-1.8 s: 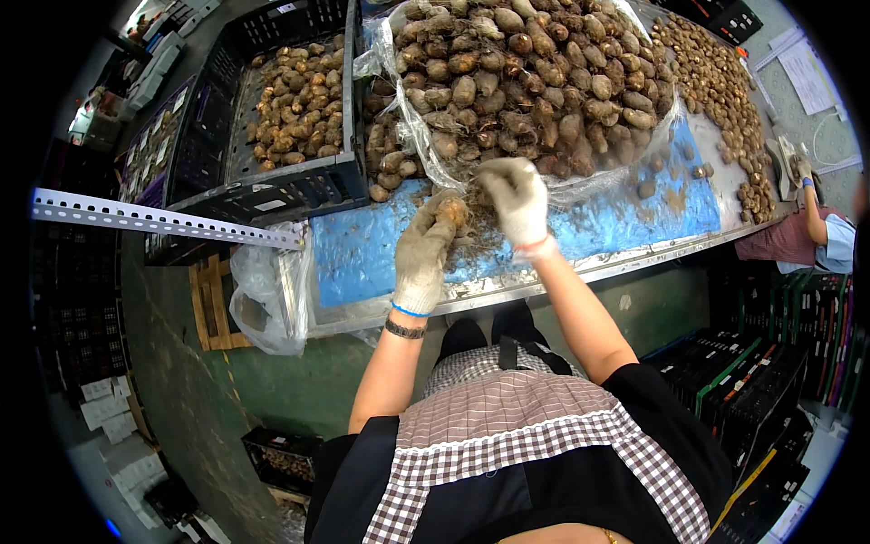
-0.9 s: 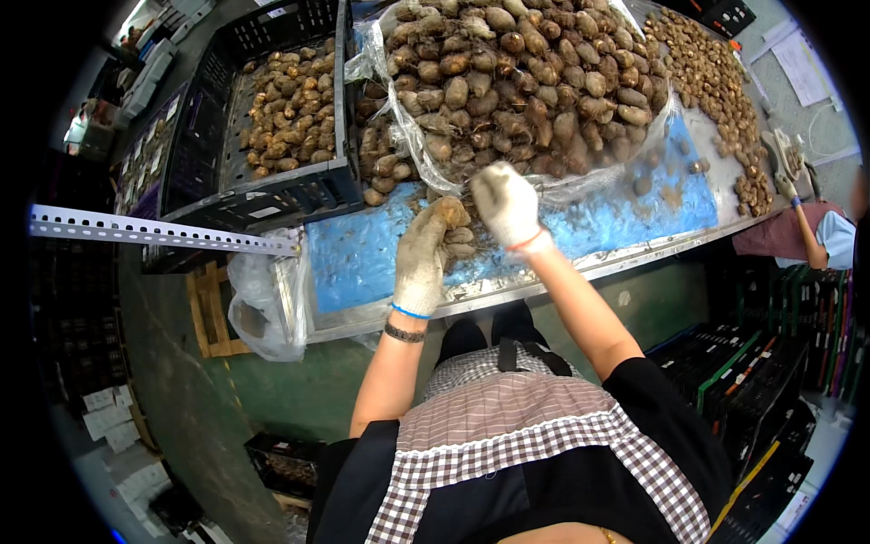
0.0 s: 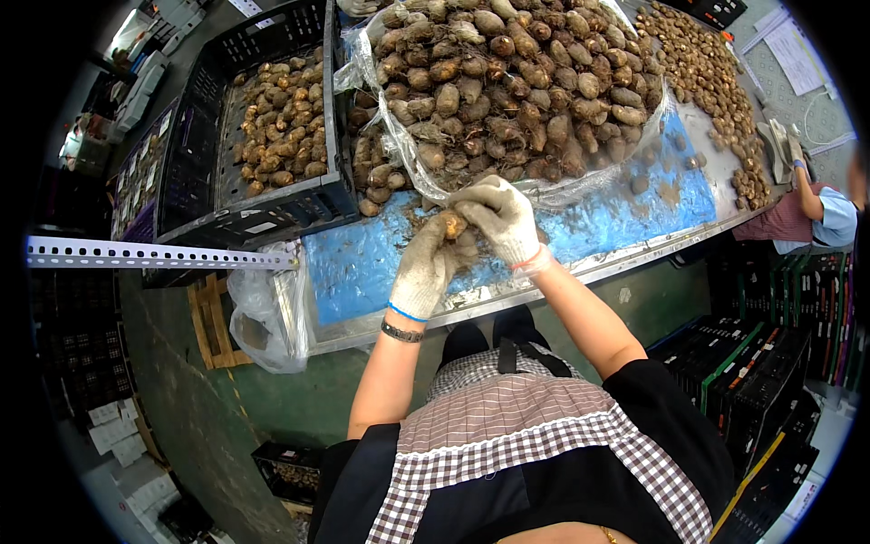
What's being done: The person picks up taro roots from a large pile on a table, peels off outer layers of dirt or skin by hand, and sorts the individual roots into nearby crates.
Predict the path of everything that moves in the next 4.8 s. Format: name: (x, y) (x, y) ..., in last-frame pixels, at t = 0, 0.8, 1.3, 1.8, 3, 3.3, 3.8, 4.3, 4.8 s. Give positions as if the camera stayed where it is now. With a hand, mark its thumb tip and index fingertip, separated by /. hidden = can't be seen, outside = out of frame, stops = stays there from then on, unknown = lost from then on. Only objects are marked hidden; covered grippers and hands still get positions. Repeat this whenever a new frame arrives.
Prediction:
brown taro root with pale orange tip: (451, 223) (455, 218) (474, 218) (492, 213) (542, 205) (536, 207) (536, 205) (598, 215) (544, 214)
left hand: (434, 221)/(459, 216) (443, 214)/(456, 202) (455, 213)/(475, 194) (472, 203)/(470, 186) (494, 219)/(494, 210) (539, 215)/(526, 191) (494, 195)/(486, 192) (466, 212)/(456, 201) (539, 223)/(531, 200)
right hand: (462, 209)/(457, 199) (465, 220)/(462, 202) (492, 201)/(486, 195) (507, 213)/(494, 177) (543, 219)/(540, 171) (539, 223)/(541, 171) (532, 223)/(548, 171) (590, 224)/(593, 200) (543, 231)/(550, 179)

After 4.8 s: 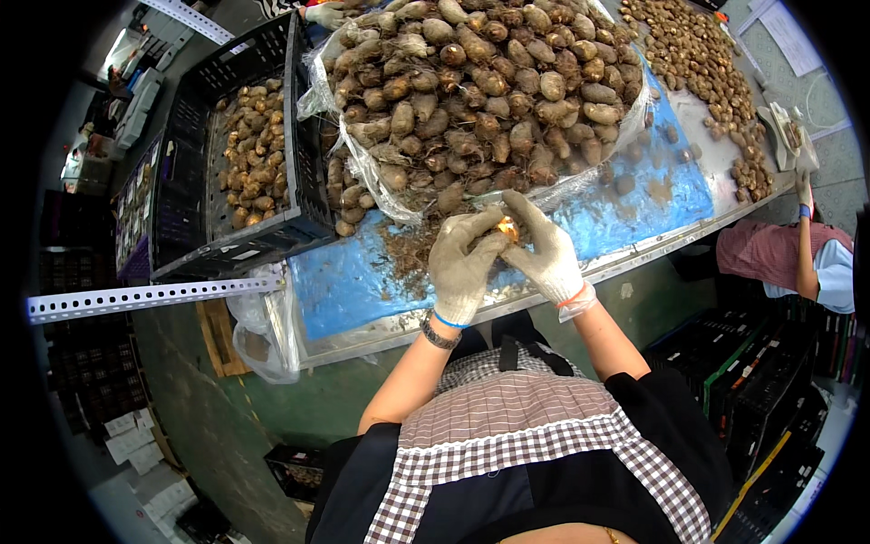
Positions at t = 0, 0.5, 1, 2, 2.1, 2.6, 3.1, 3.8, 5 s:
brown taro root with pale orange tip: (506, 230) (538, 212) hidden hidden hidden hidden hidden hidden hidden
hairy taro root with orange tip: hidden hidden hidden (407, 249) (407, 249) (433, 231) (444, 222) (455, 223) (445, 239)
left hand: (501, 240)/(492, 216) (424, 250)/(423, 245) (353, 208)/(336, 196) (399, 246)/(400, 249) (396, 236)/(400, 242) (400, 241)/(394, 227) (429, 230)/(422, 223) (436, 215)/(447, 218) (428, 234)/(433, 238)
right hand: (506, 248)/(510, 193) (535, 217)/(531, 198) (627, 198)/(606, 184) (407, 250)/(397, 230) (406, 257)/(399, 222) (452, 227)/(435, 207) (462, 221)/(434, 210) (459, 230)/(448, 196) (441, 214)/(431, 196)

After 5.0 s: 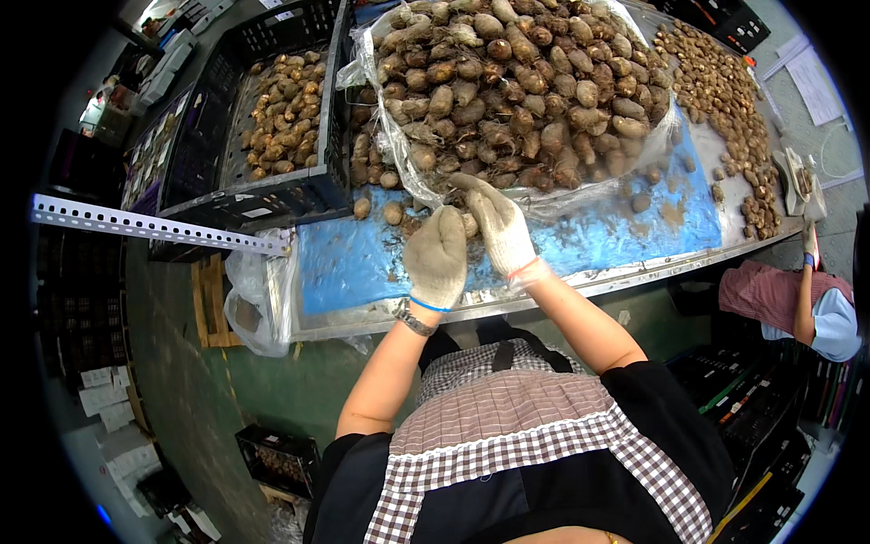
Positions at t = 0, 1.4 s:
left hand: (452, 214)/(454, 221) (396, 204)/(404, 199)
right hand: (469, 196)/(460, 179) (449, 227)/(440, 217)

